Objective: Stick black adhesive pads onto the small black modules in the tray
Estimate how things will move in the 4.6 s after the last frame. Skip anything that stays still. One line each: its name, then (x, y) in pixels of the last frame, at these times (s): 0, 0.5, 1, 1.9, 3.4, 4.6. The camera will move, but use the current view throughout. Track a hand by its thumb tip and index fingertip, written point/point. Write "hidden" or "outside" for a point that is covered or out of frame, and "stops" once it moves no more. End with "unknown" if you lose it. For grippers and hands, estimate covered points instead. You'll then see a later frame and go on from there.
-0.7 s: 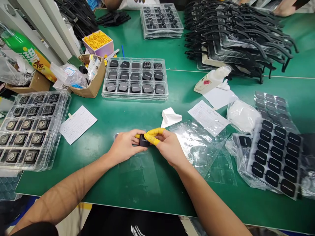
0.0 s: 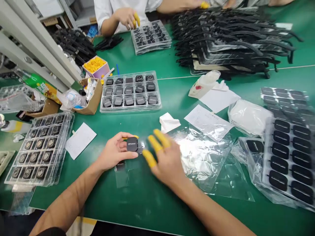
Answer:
small black watch module: (132, 145) hidden hidden (128, 81) stops
small black watch module: (139, 78) (139, 78) (137, 97) (132, 168) (128, 132) (129, 134)
black adhesive pad: (132, 144) hidden hidden (128, 81) stops
small white wiping cloth: (169, 123) (169, 123) (169, 123) (169, 123) (127, 129) (129, 133)
left hand: (139, 153)/(135, 137) (131, 75)/(127, 70) (142, 78)/(141, 78) (137, 176)/(138, 169) (132, 141)/(131, 128) (134, 141)/(132, 127)
right hand: (145, 153)/(145, 138) (136, 166)/(131, 155) (135, 166)/(130, 155) (157, 179)/(161, 183) (130, 132)/(128, 131) (131, 129)/(131, 129)

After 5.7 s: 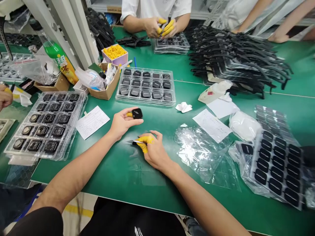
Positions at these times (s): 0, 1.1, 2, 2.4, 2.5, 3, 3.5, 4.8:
small black watch module: (137, 114) (153, 138) (154, 143) (155, 144) (155, 144) (153, 140) stops
black adhesive pad: (136, 142) (168, 140) (156, 142) (155, 143) (155, 143) (153, 140) stops
small white wiping cloth: (184, 108) (184, 108) (184, 108) (184, 108) (184, 108) (184, 108) (184, 108) (168, 136)
clear backing sheet with black pads: (144, 159) (146, 152) stops
left hand: (143, 123)/(137, 109) (157, 147)/(154, 131) (157, 150)/(157, 137) (157, 151)/(157, 137) (157, 150)/(157, 137) (157, 150)/(156, 136) stops
right hand: (141, 145)/(135, 144) (171, 136)/(171, 135) (161, 138)/(162, 137) (160, 138)/(161, 137) (159, 138)/(160, 137) (156, 151)/(155, 138) (168, 136)/(168, 127) (161, 133)/(161, 135)

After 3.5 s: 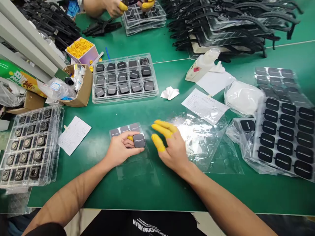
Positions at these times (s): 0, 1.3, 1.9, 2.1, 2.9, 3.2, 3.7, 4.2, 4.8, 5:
small black watch module: (139, 141) (140, 141) (137, 141) (120, 134) (130, 76) (132, 64) stops
small black watch module: (144, 62) (144, 62) (144, 62) (144, 62) (143, 77) (143, 86) (133, 150) (131, 144) stops
black adhesive pad: (139, 140) (140, 141) (137, 141) (120, 134) (130, 76) (132, 64) stops
small white wiping cloth: (170, 93) (154, 133) (159, 123) (147, 123) (147, 123) (147, 123) (147, 123) (150, 126) (132, 142) (131, 142)
left hand: (144, 151)/(140, 134) (143, 152)/(140, 134) (142, 155)/(137, 135) (134, 140)/(127, 115) (149, 62)/(147, 58) (151, 82)/(152, 79) (138, 151)/(140, 141) (137, 155)/(134, 137) stops
right hand: (152, 136)/(150, 125) (143, 134)/(144, 135) (151, 126)/(152, 124) (135, 143)/(134, 134) (130, 147)/(129, 138) (160, 138)/(161, 128) (160, 138)/(156, 137) (153, 126)/(157, 129) (132, 142)/(132, 141) (132, 142)/(133, 141)

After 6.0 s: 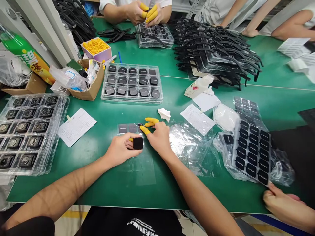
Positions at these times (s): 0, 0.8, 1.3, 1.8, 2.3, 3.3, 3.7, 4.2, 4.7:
small black watch module: (138, 144) (139, 144) (134, 139) (136, 139) (139, 142) (139, 142) (139, 143) (139, 143) (138, 140)
black adhesive pad: (140, 126) (141, 126) (140, 126) (145, 140) (140, 142) (139, 142) (139, 142) (139, 142) (138, 139)
left hand: (142, 153)/(141, 138) (144, 153)/(142, 139) (142, 147)/(136, 133) (141, 147)/(140, 133) (141, 150)/(142, 136) (141, 149)/(142, 136) (141, 150)/(142, 136) (140, 150)/(142, 136) (141, 148)/(139, 134)
right hand: (143, 126)/(144, 127) (145, 126)/(143, 128) (145, 131)/(140, 132) (146, 135)/(148, 135) (140, 140)/(143, 138) (140, 137)/(143, 138) (140, 138)/(143, 138) (140, 137)/(143, 138) (142, 147)/(140, 130)

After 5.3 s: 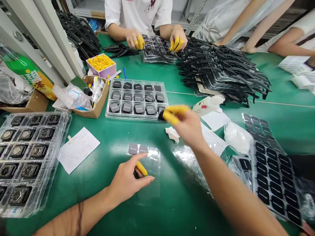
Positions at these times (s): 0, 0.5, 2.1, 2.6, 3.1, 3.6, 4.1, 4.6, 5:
small black watch module: (162, 115) (158, 90) (158, 90) (158, 90) (158, 90) (158, 90) hidden hidden hidden
small black watch module: (53, 119) (53, 119) (53, 119) (72, 134) (97, 153) (190, 143) (166, 108) (161, 107) (161, 107)
black adhesive pad: (162, 115) (158, 90) (158, 90) (158, 90) (158, 90) (158, 90) hidden hidden hidden
clear plastic tray of watch modules: (20, 154) (20, 154) hidden hidden (17, 204) (156, 128) (139, 98) (136, 98) (136, 93)
left hand: (152, 180)/(149, 155) (151, 183)/(159, 180) unknown
right hand: (162, 114)/(163, 112) (160, 85)/(165, 87) (154, 195)/(146, 179) (154, 195)/(146, 181) (198, 192)/(173, 171) (208, 133)/(192, 129) (165, 98)/(165, 99) (161, 96)/(160, 95) (166, 152)/(161, 143)

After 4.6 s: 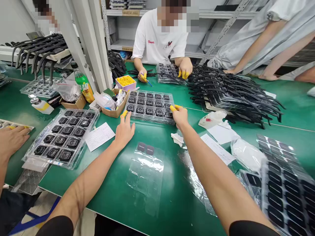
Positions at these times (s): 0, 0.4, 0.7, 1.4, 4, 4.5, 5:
small black watch module: (169, 115) (169, 115) (173, 115) (164, 163) (155, 152) stops
small white wiping cloth: (177, 138) (177, 138) (177, 138) (177, 138) (149, 150) (151, 150) (158, 146)
left hand: (133, 123)/(131, 113) (161, 116)/(160, 115) (170, 116)/(172, 114) (175, 171)/(167, 169) (162, 160)/(156, 148) stops
right hand: (170, 106)/(170, 106) (168, 145)/(166, 140) (154, 161)/(152, 154) (173, 165)/(171, 166) (152, 155)/(150, 151) (152, 153)/(151, 148) (162, 145)/(161, 144)

